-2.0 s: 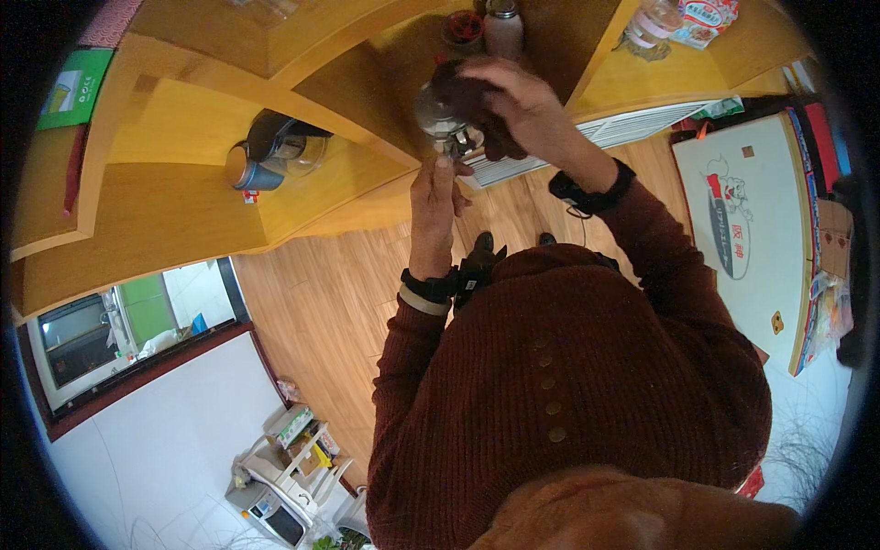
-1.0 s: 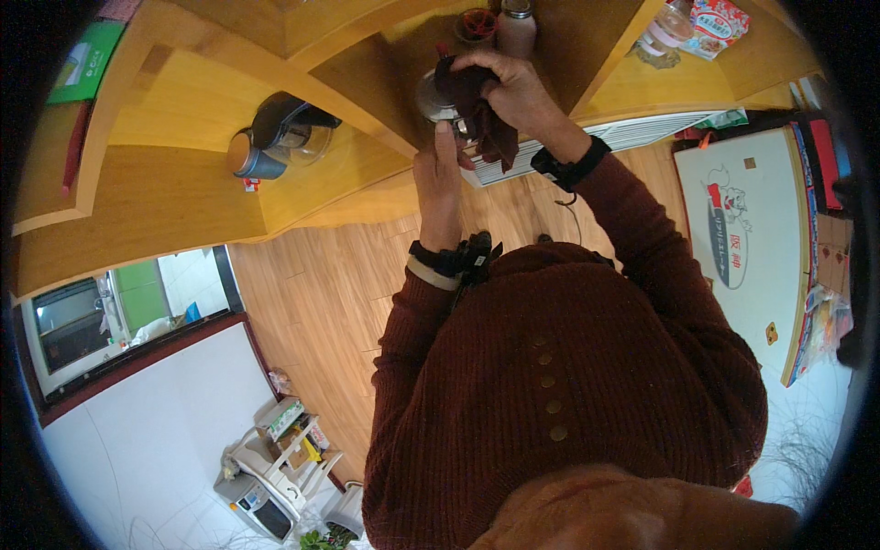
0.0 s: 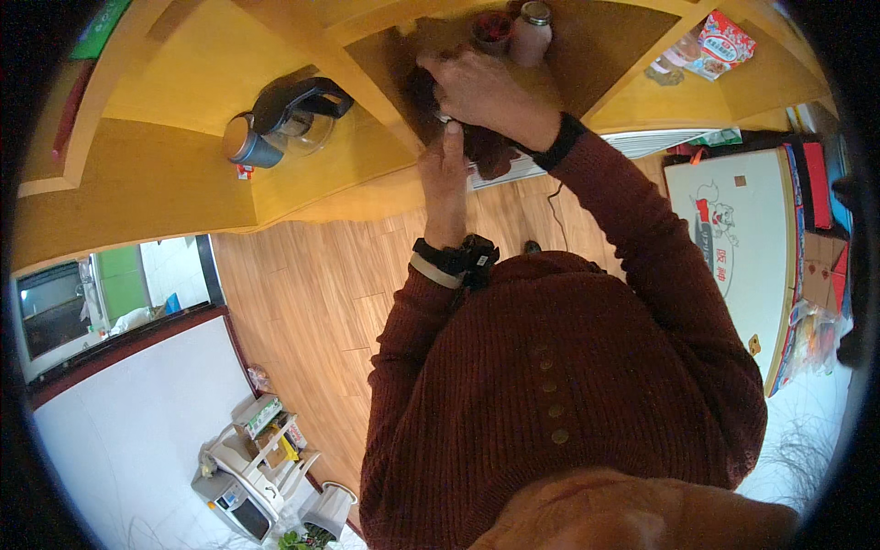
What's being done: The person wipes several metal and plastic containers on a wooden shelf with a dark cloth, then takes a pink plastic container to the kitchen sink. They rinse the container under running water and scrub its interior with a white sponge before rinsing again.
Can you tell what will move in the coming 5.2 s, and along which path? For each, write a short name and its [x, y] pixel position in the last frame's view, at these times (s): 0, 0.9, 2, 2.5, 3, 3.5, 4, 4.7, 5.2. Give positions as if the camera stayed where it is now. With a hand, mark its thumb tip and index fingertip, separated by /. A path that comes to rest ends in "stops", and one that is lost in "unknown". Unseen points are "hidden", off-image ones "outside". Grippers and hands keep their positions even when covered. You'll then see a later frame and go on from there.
stainless steel teapot with red spout cap: [443, 110] [463, 97] [457, 130] [454, 146] [455, 153] [462, 154] [462, 155] [463, 155] [441, 175]
dark brown cloth: [465, 126] [521, 136] [523, 127] [523, 127] [521, 127] [521, 126] [521, 126] [514, 127] [465, 94]
left hand: [451, 125]/[468, 147] [452, 127]/[468, 139] [446, 205]/[452, 188] [443, 227]/[443, 207] [445, 217]/[445, 201] [443, 201]/[458, 212] [441, 199]/[461, 201] [444, 199]/[461, 192] [437, 215]/[443, 212]
right hand: [443, 95]/[427, 70] [545, 134]/[538, 108] [542, 124]/[536, 100] [543, 123]/[536, 99] [544, 123]/[535, 97] [540, 123]/[534, 97] [540, 125]/[534, 98] [528, 121]/[515, 93] [470, 121]/[451, 89]

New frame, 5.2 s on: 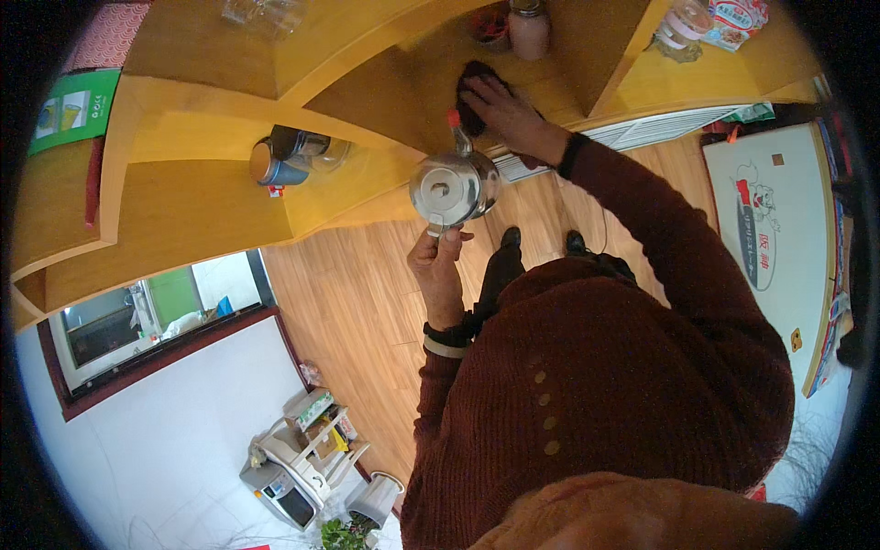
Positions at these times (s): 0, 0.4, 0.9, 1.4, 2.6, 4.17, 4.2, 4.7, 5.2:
stainless steel teapot with red spout cap: [454, 186] [460, 191] [461, 139] [441, 89] [437, 78] stops
dark brown cloth: [477, 96] [434, 92] [455, 67] [543, 104] [542, 103] [542, 107] [541, 109] [535, 79] [521, 57]
pink bottle with metal cap: [529, 30] [529, 30] [529, 30] [529, 30] [529, 30] [531, 48] [531, 50] [501, 140] [475, 155]
left hand: [452, 226]/[460, 221] [449, 233]/[465, 232] [448, 186]/[473, 185] [468, 121]/[482, 114] [487, 108]/[477, 100] [536, 39]/[518, 11] [534, 44]/[516, 15] [508, 147]/[489, 110] [480, 162]/[456, 133]
right hand: [486, 122]/[462, 93] [443, 112]/[428, 100] [461, 89]/[446, 77] [564, 126]/[533, 99] [555, 132]/[532, 97] [537, 130]/[526, 110] [537, 130]/[526, 110] [534, 101]/[523, 74] [526, 77]/[510, 56]

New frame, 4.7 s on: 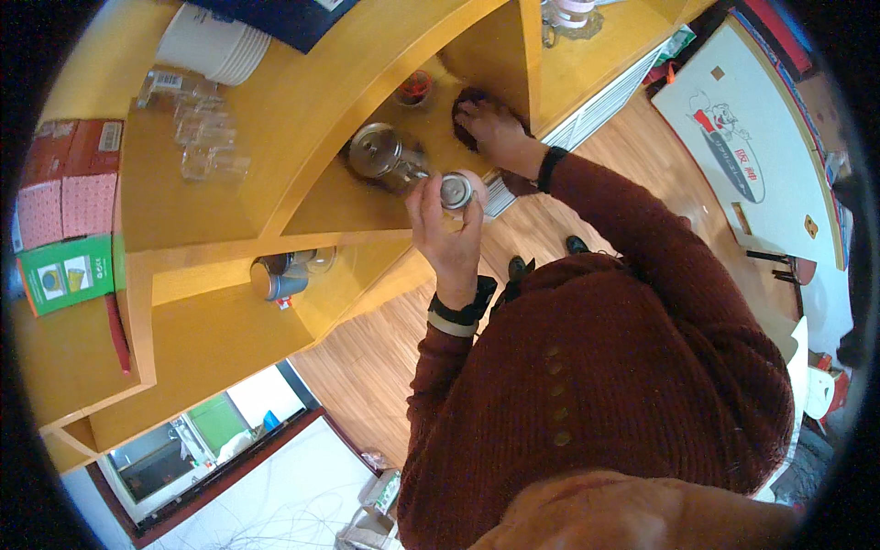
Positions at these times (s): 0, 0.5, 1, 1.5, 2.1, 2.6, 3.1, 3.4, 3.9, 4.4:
dark brown cloth: [472, 118] [451, 103] [451, 94] [456, 133] [459, 132] [457, 107] [470, 124] [472, 122] [502, 117] [515, 124]
pink bottle with metal cap: [462, 191] [444, 216] [441, 208] [441, 202] [439, 200] [437, 198] [438, 201] stops
clear plastic cup with red insert: [414, 91] [414, 91] [414, 91] [414, 91] [407, 110] stops
left hand: [469, 196]/[438, 172] [451, 219]/[420, 202] [451, 211]/[417, 195] [451, 203]/[415, 191] [450, 202]/[413, 189] [447, 199]/[409, 187] [447, 202]/[411, 190] [451, 203]/[415, 190] stops
right hand: [478, 139]/[459, 119] [463, 121]/[441, 107] [461, 119]/[443, 95] [439, 111]/[428, 89] [431, 125]/[416, 101] [466, 130]/[445, 108] [403, 53]/[394, 30] [452, 78]/[439, 55] [496, 72]/[480, 45] [436, 43]/[424, 22]

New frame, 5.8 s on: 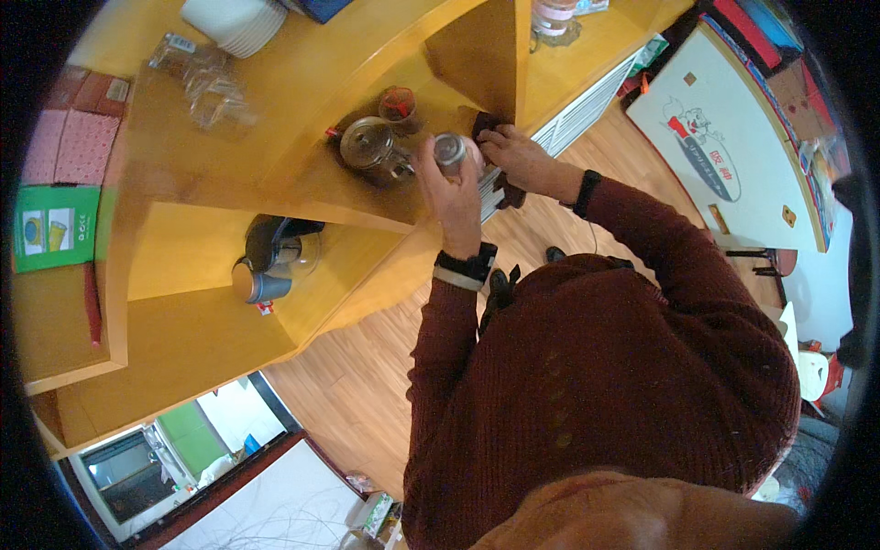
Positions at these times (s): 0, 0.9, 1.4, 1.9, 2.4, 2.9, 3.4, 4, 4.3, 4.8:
dark brown cloth: [495, 148] [486, 163] [489, 153] [479, 184] [470, 155] [485, 158] [484, 159] [522, 205] [502, 191] [436, 134]
pink bottle with metal cap: [455, 154] [461, 137] [473, 134] [461, 130] [443, 96] [429, 73] stops
clear plastic cup with red insert: [399, 109] [399, 109] [399, 109] [399, 109] [399, 109] [399, 109] [391, 110] [455, 93] stops
left hand: [467, 154]/[433, 138] [467, 138]/[435, 120] [469, 135]/[440, 108] [466, 125]/[429, 121] [467, 144]/[425, 134] [440, 131]/[400, 117] [433, 129]/[411, 116] [472, 120]/[467, 99] [448, 152]/[422, 129] [426, 177]/[414, 171]
right hand: [507, 162]/[485, 149] [478, 135]/[473, 114] [484, 153]/[478, 125] [500, 210]/[472, 188] [464, 152]/[449, 128] [450, 125]/[438, 94] [450, 123]/[441, 107] [516, 188]/[495, 180] [492, 171]/[471, 146] [431, 167]/[415, 139]

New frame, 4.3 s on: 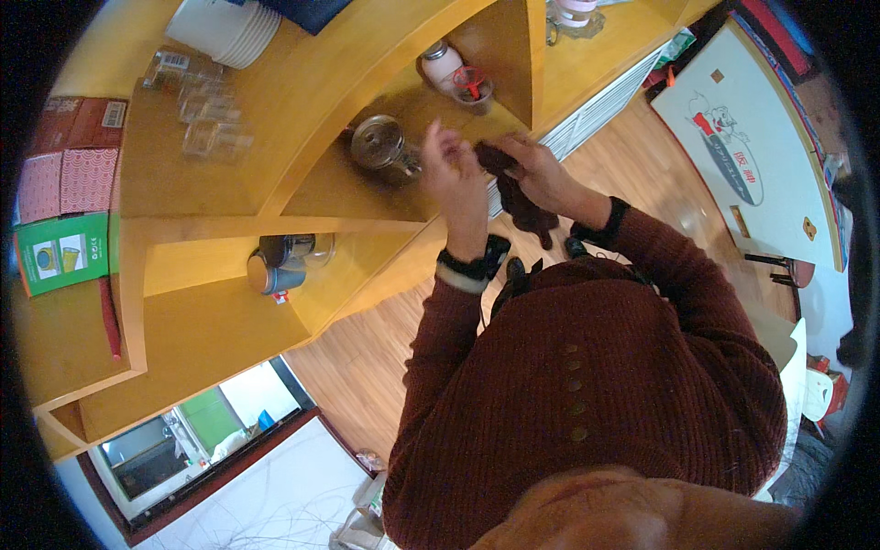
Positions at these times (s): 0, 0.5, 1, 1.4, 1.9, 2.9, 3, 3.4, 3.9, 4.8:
stainless steel teapot with red spout cap: [384, 147] [387, 147] [419, 169] [456, 242] [450, 261] [437, 283] [434, 286] [445, 270] [445, 254] [449, 181]
dark brown cloth: [517, 190] [453, 125] [428, 106] [395, 135] [403, 148] [396, 155] [394, 147] [394, 163] [408, 151] [523, 175]
left hand: [462, 149]/[435, 125] [439, 175]/[428, 167] [438, 208]/[453, 204] [465, 294]/[476, 287] [458, 311]/[470, 304] [445, 331]/[457, 325] [444, 334]/[455, 327] [447, 324]/[461, 314] [450, 309]/[460, 291] [448, 238]/[462, 224]
right hand: [507, 168]/[486, 143] [447, 159]/[431, 130] [430, 131]/[413, 113] [400, 157]/[382, 142] [387, 144]/[363, 129] [360, 113]/[369, 75] [360, 126]/[376, 91] [395, 172]/[395, 163] [414, 159]/[407, 152] [530, 172]/[507, 172]

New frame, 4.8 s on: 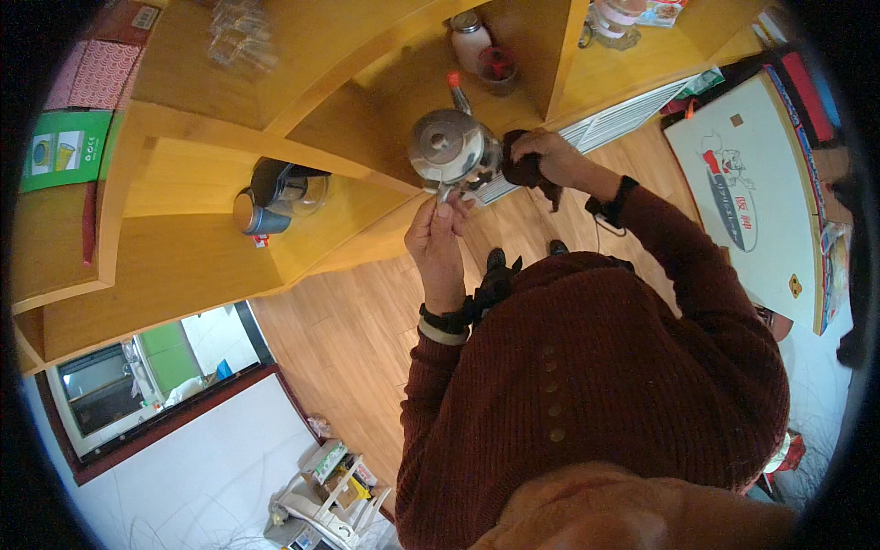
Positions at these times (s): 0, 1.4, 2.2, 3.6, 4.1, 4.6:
stainless steel teapot with red spout cap: [454, 150] [434, 128] [431, 130] [395, 119] [400, 107] [409, 87]
dark brown cloth: [527, 162] [460, 118] [459, 128] [438, 109] [502, 147] [503, 143]
left hand: [442, 204]/[458, 194] [441, 142]/[451, 164] [441, 141]/[452, 154] [412, 156]/[433, 154] [423, 129]/[439, 123] [462, 96]/[463, 100]
right hand: [535, 161]/[512, 156] [451, 92]/[424, 86] [427, 93]/[419, 72] [432, 128]/[414, 104] [517, 177]/[496, 148] [518, 175]/[497, 147]

